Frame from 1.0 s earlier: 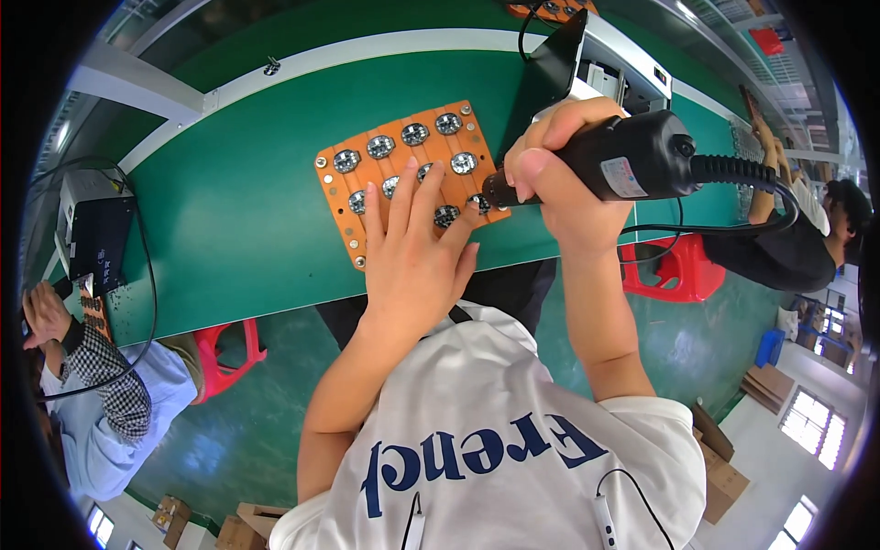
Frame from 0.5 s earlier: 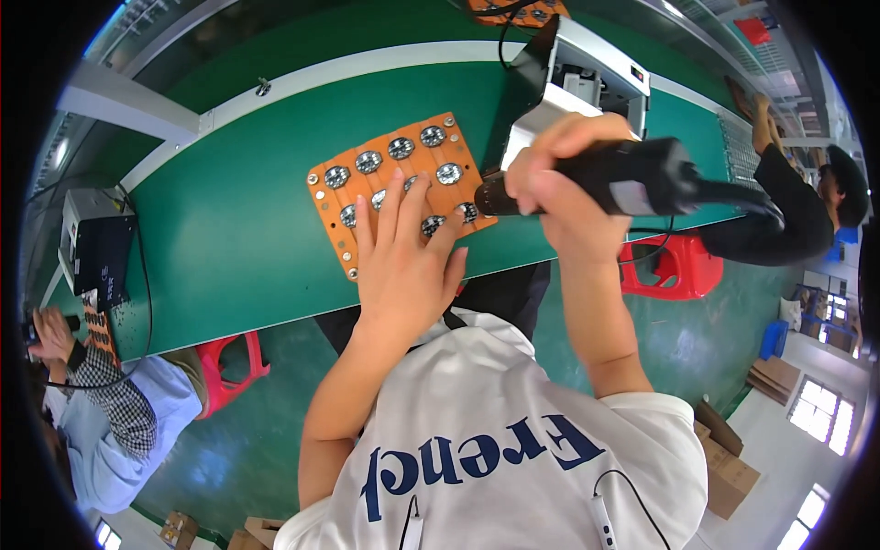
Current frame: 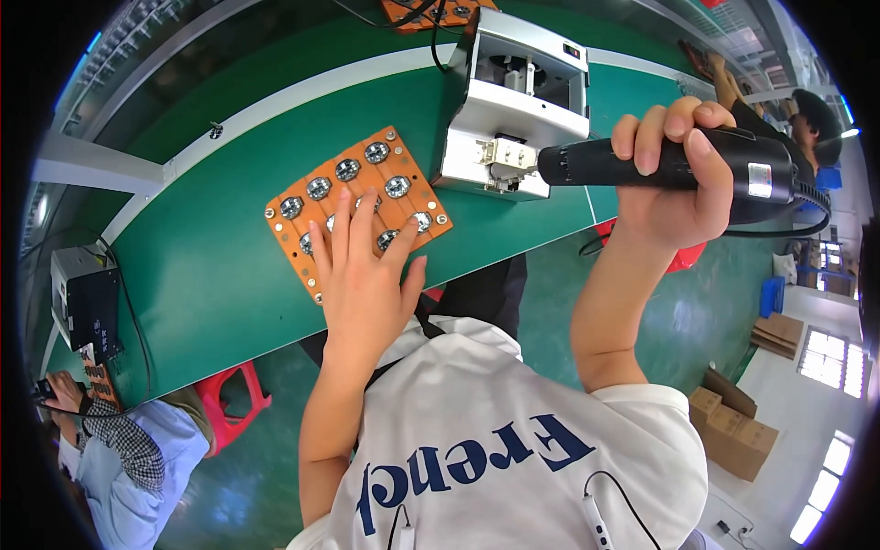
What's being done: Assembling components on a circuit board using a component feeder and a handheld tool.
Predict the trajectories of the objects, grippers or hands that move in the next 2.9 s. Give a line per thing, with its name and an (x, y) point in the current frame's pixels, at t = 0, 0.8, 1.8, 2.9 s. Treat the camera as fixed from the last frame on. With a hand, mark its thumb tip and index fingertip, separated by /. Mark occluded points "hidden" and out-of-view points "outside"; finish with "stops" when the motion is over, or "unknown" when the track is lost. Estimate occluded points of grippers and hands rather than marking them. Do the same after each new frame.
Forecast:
black electric screwdriver: (674, 165) (654, 179) (650, 154) (548, 160)
right hand: (697, 144)/(712, 110) (639, 155)/(670, 126) (642, 135)/(655, 101) (488, 161)/(515, 107)

